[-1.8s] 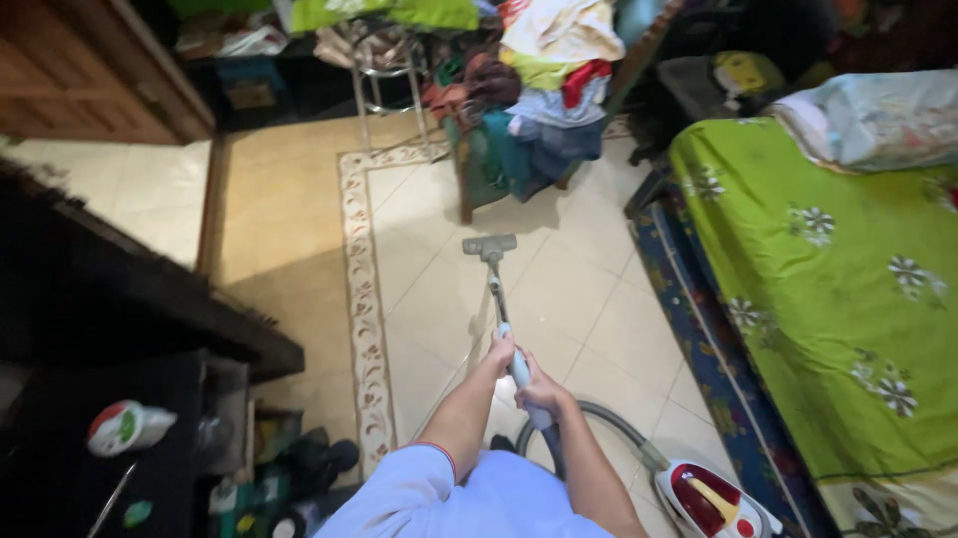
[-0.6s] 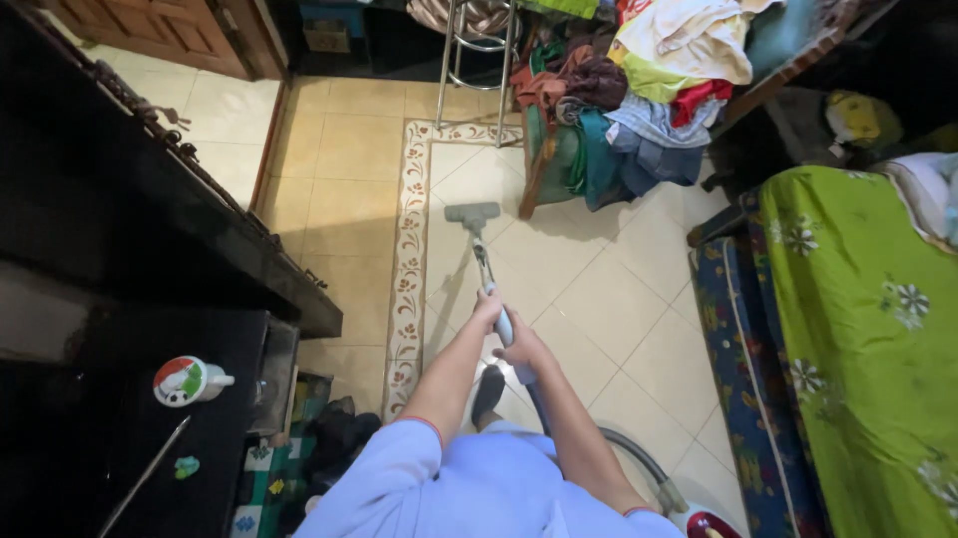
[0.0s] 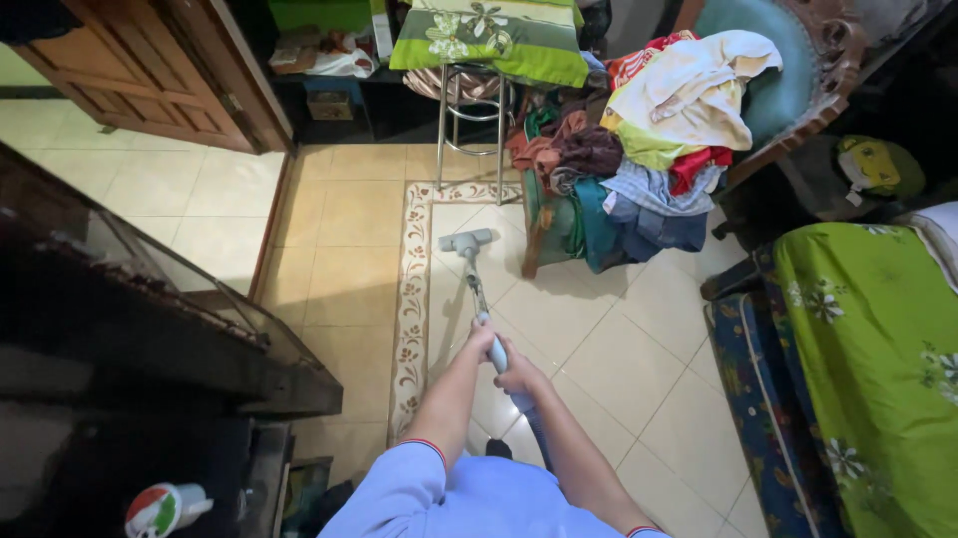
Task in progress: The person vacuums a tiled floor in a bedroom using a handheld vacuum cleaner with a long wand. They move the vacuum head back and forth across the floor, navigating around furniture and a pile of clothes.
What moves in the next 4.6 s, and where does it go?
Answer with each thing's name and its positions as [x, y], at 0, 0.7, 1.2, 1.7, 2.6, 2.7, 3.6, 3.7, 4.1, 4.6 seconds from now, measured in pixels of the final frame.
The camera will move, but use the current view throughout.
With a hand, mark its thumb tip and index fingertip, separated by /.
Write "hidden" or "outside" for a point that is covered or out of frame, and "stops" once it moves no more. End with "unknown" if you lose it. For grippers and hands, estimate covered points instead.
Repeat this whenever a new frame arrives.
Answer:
grey vacuum wand with floor head and hose: [477, 296] [445, 229] [438, 238] [426, 290] [375, 290] [369, 285] [326, 255] [327, 255] [348, 272] [388, 293]
left hand: [487, 314]/[478, 313] [463, 253]/[454, 256] [454, 260]/[443, 265] [449, 304]/[436, 306] [400, 298]/[386, 308] [393, 294]/[380, 304] [355, 258]/[345, 264] [360, 258]/[346, 266] [380, 283]/[367, 288] [418, 308]/[404, 310]
right hand: [494, 383]/[493, 332] [455, 307]/[461, 268] [451, 317]/[453, 274] [465, 364]/[453, 317] [431, 356]/[407, 313] [425, 352]/[401, 309] [370, 323]/[355, 279] [373, 322]/[360, 277] [396, 344]/[382, 297] [439, 367]/[426, 322]

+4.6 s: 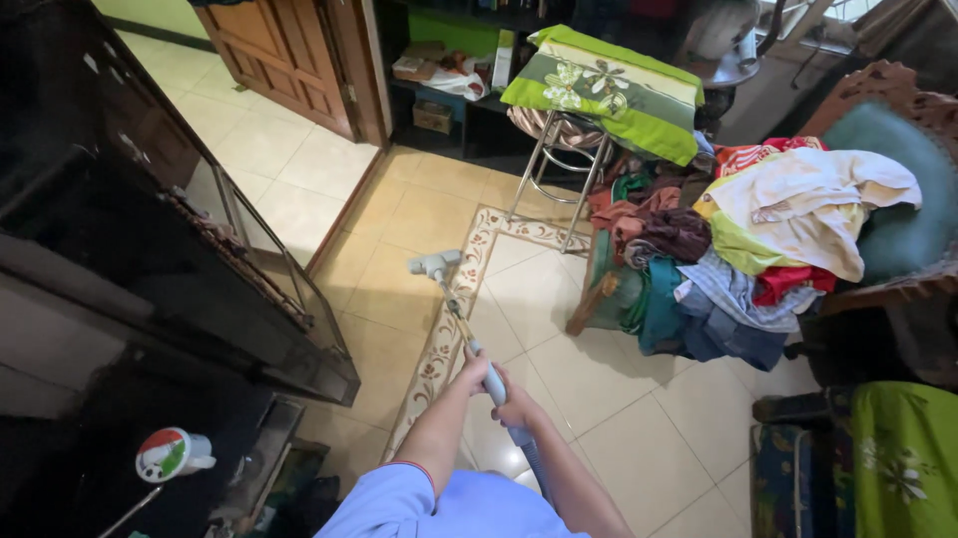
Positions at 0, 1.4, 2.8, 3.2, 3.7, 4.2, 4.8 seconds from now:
grey vacuum wand with floor head and hose: [460, 321] [411, 225] [515, 401] [545, 432] [583, 510] outside [704, 527]
left hand: [484, 345]/[467, 341] [435, 245]/[425, 248] [536, 431]/[523, 412] [574, 471]/[559, 447] outside/[588, 529] outside outside/[685, 524]
right hand: [490, 414]/[489, 362] [424, 299]/[433, 257] [491, 498]/[525, 456] [512, 528]/[555, 491] outside outside outside

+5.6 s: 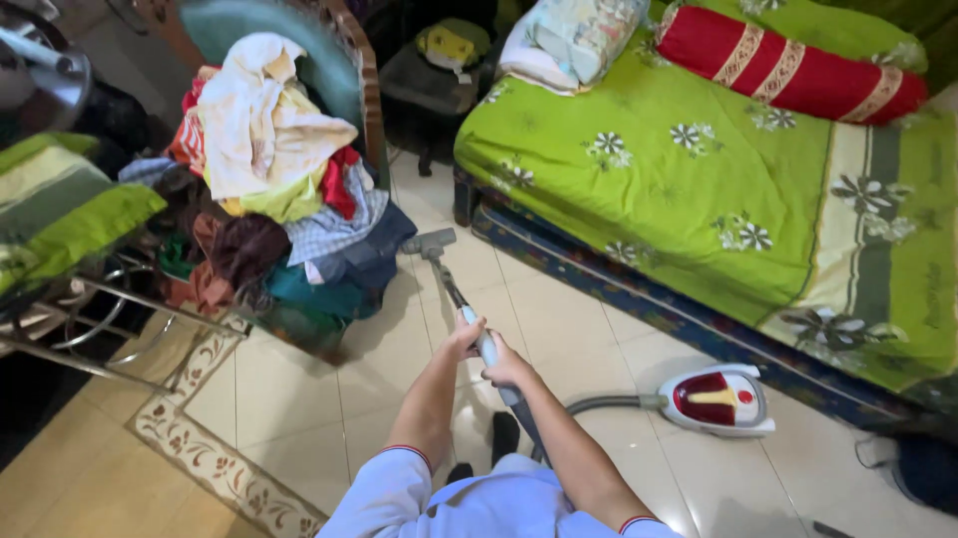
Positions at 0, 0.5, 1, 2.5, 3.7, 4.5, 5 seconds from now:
grey vacuum wand with floor head and hose: [455, 294] [459, 247] [463, 258] [525, 471] [594, 447] [594, 459] [579, 495]
left hand: [487, 314]/[459, 306] [489, 264]/[461, 260] [494, 264]/[468, 266] [567, 487]/[539, 459] [617, 495]/[591, 454] [609, 488]/[585, 456] [589, 518]/[568, 491]
right hand: [482, 376]/[486, 329] [483, 313]/[487, 274] [492, 322]/[491, 281] outside/[556, 531] outside/[586, 502] outside/[585, 511] outside

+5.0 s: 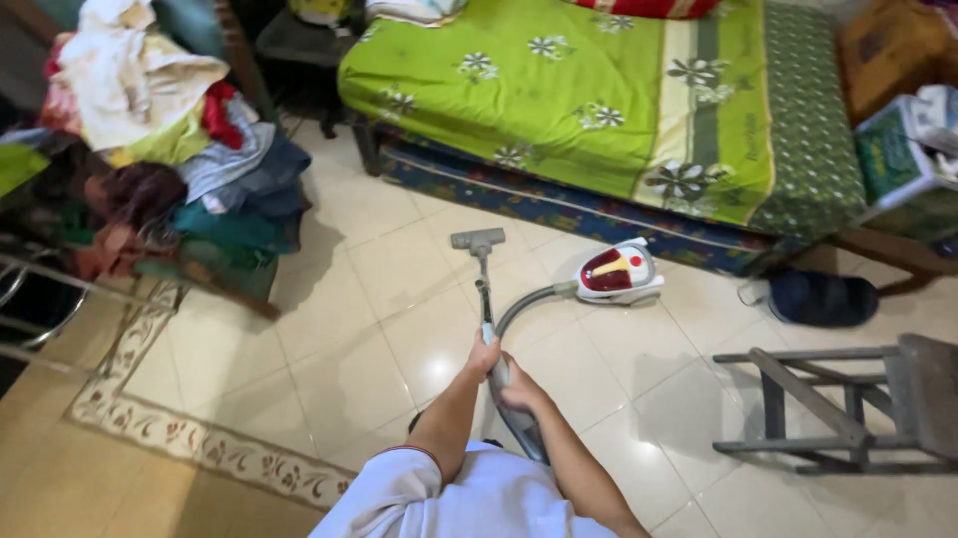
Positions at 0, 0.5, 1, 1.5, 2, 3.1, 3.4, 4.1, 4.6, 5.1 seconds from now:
grey vacuum wand with floor head and hose: [485, 306] [416, 310] [362, 253] [350, 195] [343, 147] [337, 126] [353, 155] [428, 242] [513, 299] [571, 321]
left hand: [501, 329]/[484, 321] [446, 330]/[425, 327] [384, 264]/[369, 267] [390, 213]/[370, 217] [377, 164]/[354, 171] [368, 139]/[353, 151] [383, 170]/[367, 178] [462, 257]/[439, 260] [539, 324]/[517, 317] [590, 345]/[569, 332]
right hand: [490, 401]/[494, 351] [444, 408]/[440, 348] [400, 325]/[395, 285] [385, 252]/[382, 219] [376, 192]/[372, 160] [379, 167]/[366, 138] [393, 204]/[381, 171] [478, 305]/[465, 264] [542, 389]/[545, 341] [576, 411]/[590, 362]

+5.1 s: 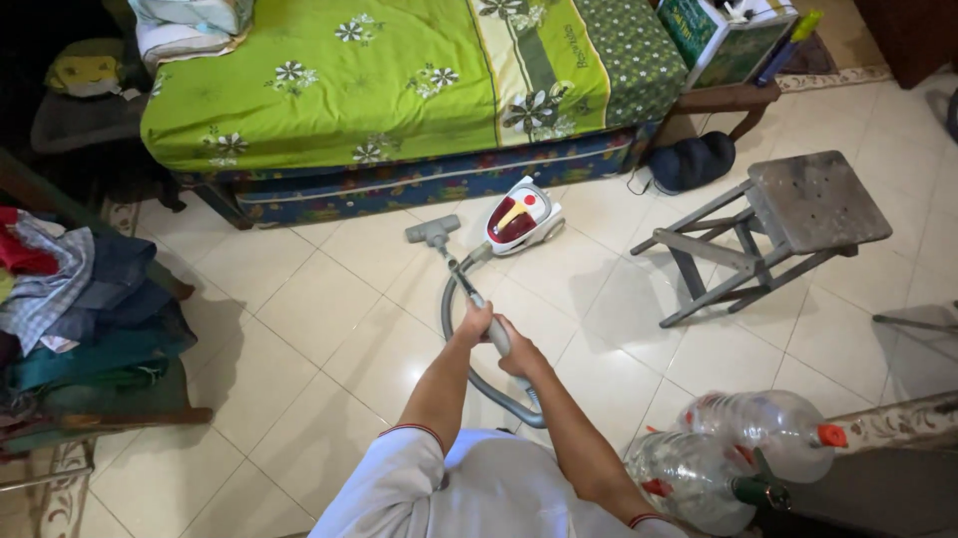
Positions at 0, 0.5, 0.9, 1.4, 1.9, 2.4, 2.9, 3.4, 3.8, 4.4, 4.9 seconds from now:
grey vacuum wand with floor head and hose: [465, 282] [432, 250] [408, 230] [410, 243] [448, 262] [466, 264] [443, 238] [454, 219] [459, 261] [399, 293] [334, 333]
left hand: [496, 295]/[476, 292] [455, 266]/[442, 266] [436, 244]/[421, 240] [442, 261]/[424, 258] [479, 282]/[460, 279] [494, 280]/[476, 277] [467, 258]/[452, 256] [484, 235]/[467, 233] [479, 281]/[462, 281] [420, 304]/[408, 306] [369, 337]/[353, 344]
right hand: [498, 363]/[494, 312] [453, 327]/[452, 277] [422, 304]/[426, 257] [426, 323]/[430, 276] [475, 346]/[474, 297] [487, 341]/[489, 294] [463, 314]/[463, 268] [474, 282]/[475, 239] [482, 341]/[480, 297] [457, 363]/[435, 323] [414, 388]/[379, 348]

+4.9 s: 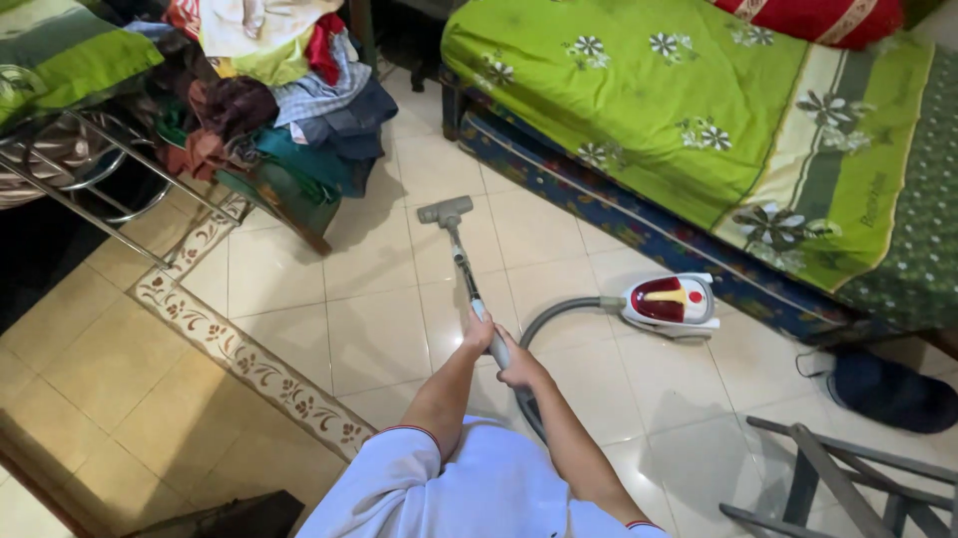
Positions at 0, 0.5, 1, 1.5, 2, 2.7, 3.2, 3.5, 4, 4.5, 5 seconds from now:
grey vacuum wand with floor head and hose: [469, 281] [442, 235] [432, 189] [439, 150] [444, 139] [434, 181] [429, 223] [434, 246] [464, 289] [443, 333] [356, 331]
left hand: [488, 305]/[470, 298] [466, 256]/[450, 251] [449, 211]/[435, 211] [466, 169]/[450, 173] [473, 160]/[452, 164] [461, 197]/[445, 205] [455, 238]/[441, 244] [460, 257]/[444, 264] [491, 297]/[473, 305] [474, 328]/[454, 341] [397, 323]/[376, 335]
right hand: [494, 378]/[492, 323] [459, 325]/[461, 272] [454, 264]/[452, 223] [473, 220]/[463, 176] [478, 208]/[468, 166] [477, 256]/[461, 210] [485, 295]/[457, 249] [498, 312]/[462, 269] [548, 348]/[501, 307] [543, 364]/[491, 338] [445, 370]/[403, 333]

